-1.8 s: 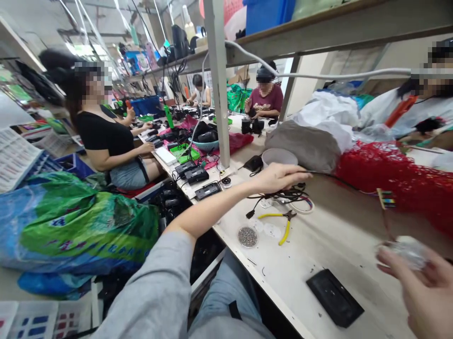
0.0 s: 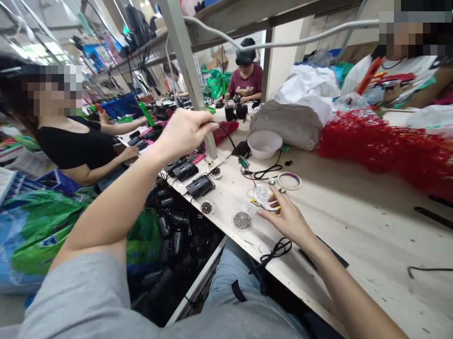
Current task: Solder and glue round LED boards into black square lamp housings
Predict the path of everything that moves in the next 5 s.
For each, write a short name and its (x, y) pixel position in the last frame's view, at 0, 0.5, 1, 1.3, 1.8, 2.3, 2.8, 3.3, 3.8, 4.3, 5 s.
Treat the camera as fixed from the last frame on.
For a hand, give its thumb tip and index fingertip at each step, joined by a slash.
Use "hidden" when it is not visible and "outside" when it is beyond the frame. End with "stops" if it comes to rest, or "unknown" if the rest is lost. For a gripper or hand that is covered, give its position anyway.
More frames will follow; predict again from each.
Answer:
black square lamp housing: (333, 255) (333, 255) (333, 255) (333, 255) (333, 255) (333, 255) (333, 255) (326, 252) (325, 251) (324, 249) (330, 253)
round white LED board: (262, 197) (256, 198) (256, 199) (271, 179) (315, 177) (384, 284) (325, 258) (325, 256) (325, 253) stops
black power cord with green circuit board: (276, 252) (274, 251) (278, 248) (278, 248) (279, 247) (298, 298) (304, 290) (302, 286) (302, 288) (304, 292) (306, 291)
left hand: (216, 124)/(216, 128) (179, 115)/(177, 117) unknown
right hand: (257, 207)/(264, 187) (271, 216)/(269, 215) (265, 199)/(265, 201) (268, 181)/(268, 174) (308, 180)/(310, 177) (375, 280)/(370, 274) (352, 287)/(348, 278) (318, 260)/(321, 242) (325, 263)/(327, 246) (328, 262)/(324, 246) unknown

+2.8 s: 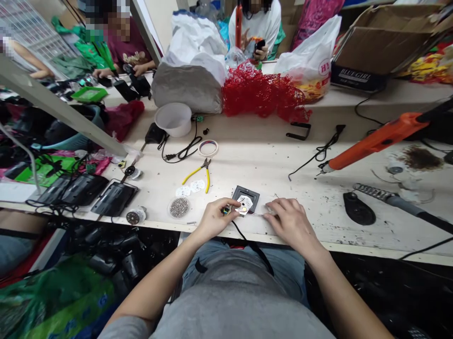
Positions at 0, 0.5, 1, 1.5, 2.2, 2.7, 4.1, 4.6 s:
soldering iron: (414, 210) (414, 210) (414, 210) (414, 210) (423, 211) (372, 257) (292, 246) (290, 244)
left hand: (238, 212)/(240, 206) (236, 212)/(234, 204) (237, 207)/(232, 200) (238, 206)/(238, 209) (246, 207)/(242, 206) (249, 210)/(246, 211) stops
right hand: (264, 211)/(262, 206) (242, 206)/(241, 192) (247, 205)/(245, 192) (248, 204)/(243, 193) (407, 208)/(412, 208) (339, 251)/(338, 239) (275, 238)/(271, 228) (276, 237)/(271, 227)

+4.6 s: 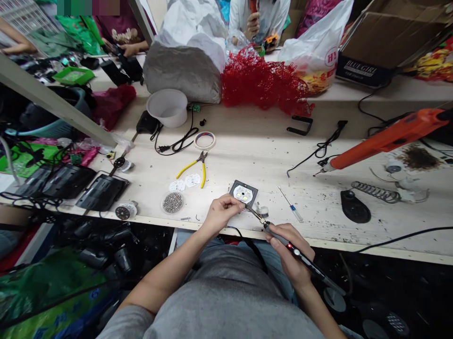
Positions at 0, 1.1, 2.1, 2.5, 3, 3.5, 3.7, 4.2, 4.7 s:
soldering iron: (289, 246) (343, 235) (314, 219) (307, 222) (356, 256) (342, 247) (341, 248) (343, 245) (341, 243)
black soldering iron stand with coil: (360, 202) (360, 202) (298, 203) (283, 202) stops
black power cord with green circuit board: (235, 231) (243, 235) (253, 236) hidden hidden hidden hidden hidden hidden
left hand: (247, 205)/(242, 209) (255, 210)/(252, 216) (271, 211)/(268, 212) (269, 207)/(273, 207) (269, 205)/(272, 204) (270, 205)/(270, 199) stops
right hand: (273, 236)/(269, 226) (320, 231)/(318, 225) (291, 208)/(305, 204) (288, 214)/(291, 206) (315, 239)/(312, 225) (309, 237)/(301, 226) (307, 236)/(298, 224) (311, 234)/(300, 223) (310, 233)/(298, 223)

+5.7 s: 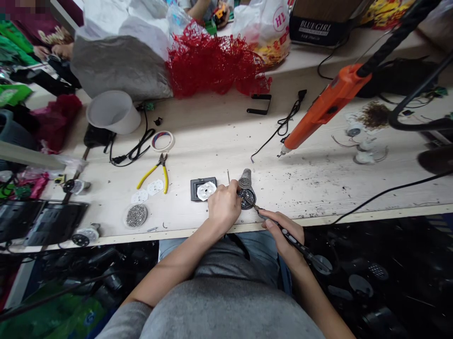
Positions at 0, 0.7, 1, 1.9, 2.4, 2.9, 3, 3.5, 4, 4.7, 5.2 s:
soldering iron: (283, 231) (284, 231) (285, 230) (212, 208) (200, 211) (202, 208) (201, 206) (210, 210) (208, 189) (209, 199) (200, 209)
round white LED board: (206, 191) (206, 191) (206, 191) (199, 199) (201, 203) (199, 218) (203, 219) (205, 219) (204, 187) (203, 195) (196, 195)
black power cord with green circuit board: hidden hidden hidden (192, 241) (189, 247) hidden hidden hidden (191, 229) (194, 229) (189, 232)
left hand: (236, 197)/(236, 189) (237, 198)/(236, 190) (235, 198)/(236, 190) (201, 220)/(194, 218) (199, 231)/(192, 231) (207, 250)/(211, 259) (209, 252)/(212, 262) (204, 255)/(208, 265) (190, 201)/(184, 203) (193, 206)/(185, 203) (187, 214)/(185, 214)
right hand: (267, 219)/(258, 213) (267, 218)/(259, 212) (268, 218)/(259, 211) (207, 206)/(193, 198) (194, 211)/(185, 203) (195, 215)/(182, 212) (194, 215)/(183, 212) (199, 224)/(192, 212) (202, 196)/(193, 189) (202, 203)/(193, 194) (194, 210)/(184, 205)

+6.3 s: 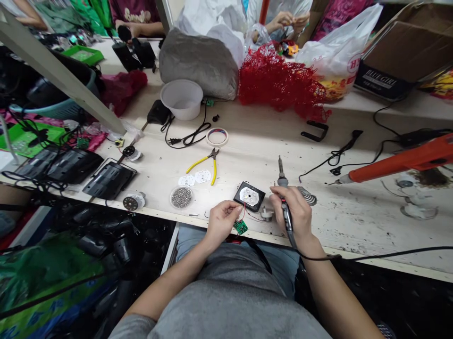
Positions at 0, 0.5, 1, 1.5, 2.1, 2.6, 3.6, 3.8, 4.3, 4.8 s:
soldering iron: (285, 205) (300, 250) (289, 242) (283, 236) (282, 234) (301, 243) (277, 226) (278, 224) (319, 233) (317, 235)
black power cord with green circuit board: (241, 228) (239, 225) (240, 226) (240, 226) (240, 226) (240, 226) (239, 227) (237, 229) (219, 224) (208, 211)
left hand: (245, 206)/(242, 208) (243, 202)/(240, 205) (242, 202)/(239, 205) (242, 202)/(240, 205) (242, 202)/(240, 205) (242, 202)/(239, 206) (228, 226)/(224, 231) (219, 242)/(219, 240) (231, 238)/(226, 244) (169, 199)/(172, 199)
right hand: (274, 196)/(268, 187) (285, 239)/(277, 225) (273, 232)/(265, 220) (269, 225)/(262, 217) (268, 224)/(263, 214) (292, 234)/(278, 222) (262, 220)/(266, 208) (263, 220)/(267, 207) (308, 222)/(302, 214) (306, 225)/(301, 218)

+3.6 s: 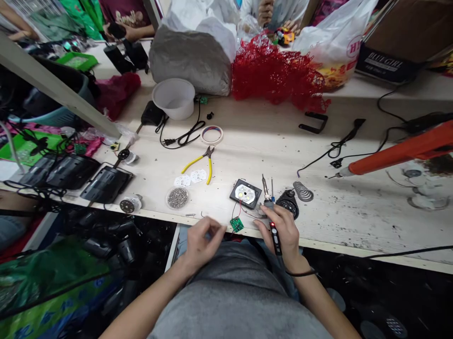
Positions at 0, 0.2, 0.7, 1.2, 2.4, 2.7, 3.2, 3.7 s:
soldering iron: (273, 224) (274, 222) (317, 230) (314, 232) (284, 235) (283, 235) (283, 236) (381, 252)
black power cord with green circuit board: (236, 226) (236, 227) (217, 223) (201, 212) (172, 177) stops
left hand: (224, 225)/(220, 231) (218, 241)/(218, 239) (229, 236)/(225, 242) (158, 202)/(165, 201) (239, 213)/(244, 212) (242, 213)/(245, 212) (242, 215)/(245, 214) (250, 226)/(261, 226)
right hand: (259, 218)/(261, 206) (260, 218)/(263, 205) (305, 219)/(299, 210) (303, 221)/(298, 214) (269, 226)/(265, 220) (268, 226)/(264, 220) (268, 228)/(264, 221) (340, 217)/(333, 216)

